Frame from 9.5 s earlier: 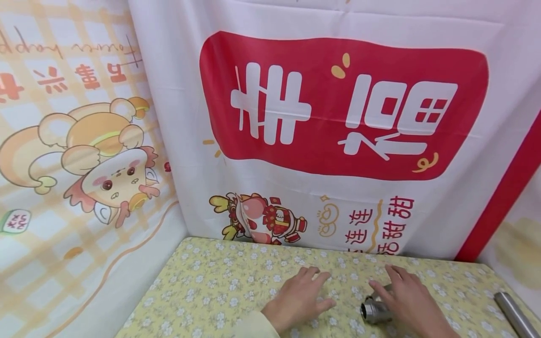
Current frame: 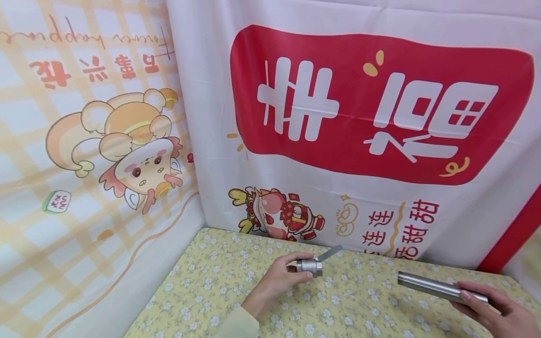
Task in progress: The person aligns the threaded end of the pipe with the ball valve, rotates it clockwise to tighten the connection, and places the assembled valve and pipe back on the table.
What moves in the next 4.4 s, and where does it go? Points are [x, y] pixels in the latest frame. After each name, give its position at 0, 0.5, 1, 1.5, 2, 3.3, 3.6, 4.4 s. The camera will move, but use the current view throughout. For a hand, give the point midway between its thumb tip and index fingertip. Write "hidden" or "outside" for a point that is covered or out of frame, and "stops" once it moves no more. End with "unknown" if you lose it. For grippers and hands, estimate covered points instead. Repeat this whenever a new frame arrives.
metal ball valve with lever: [309, 267] [302, 269] [304, 272] [305, 272] [308, 273] [314, 277] [317, 277] [321, 280]
threaded steel pipe: [442, 289] [435, 288] [429, 289] [423, 288] [416, 290] [396, 294] [392, 294] [379, 292]
left hand: [309, 264] [301, 263] [302, 265] [304, 265] [307, 268] [314, 272] [316, 272] [321, 275]
right hand: [453, 283] [445, 279] [441, 279] [433, 279] [426, 282] [403, 285] [398, 284] [385, 285]

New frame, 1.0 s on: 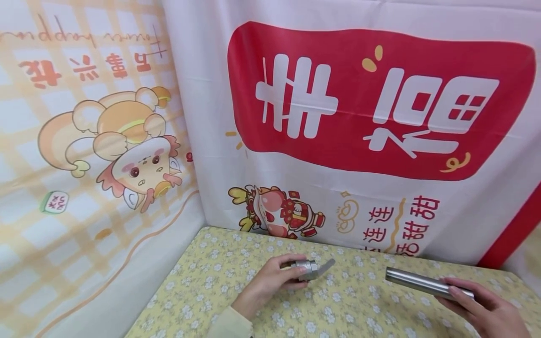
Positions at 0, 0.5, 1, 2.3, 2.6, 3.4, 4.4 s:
metal ball valve with lever: [304, 269] [305, 269] [308, 271] [315, 274] [317, 275] [321, 278] [322, 279]
threaded steel pipe: [429, 285] [423, 284] [417, 286] [396, 291] [392, 291] [379, 289] [374, 290]
left hand: [302, 263] [304, 263] [308, 266] [315, 269] [317, 270] [321, 273] [321, 273]
right hand: [441, 276] [434, 275] [427, 278] [404, 282] [399, 281] [386, 281] [382, 281]

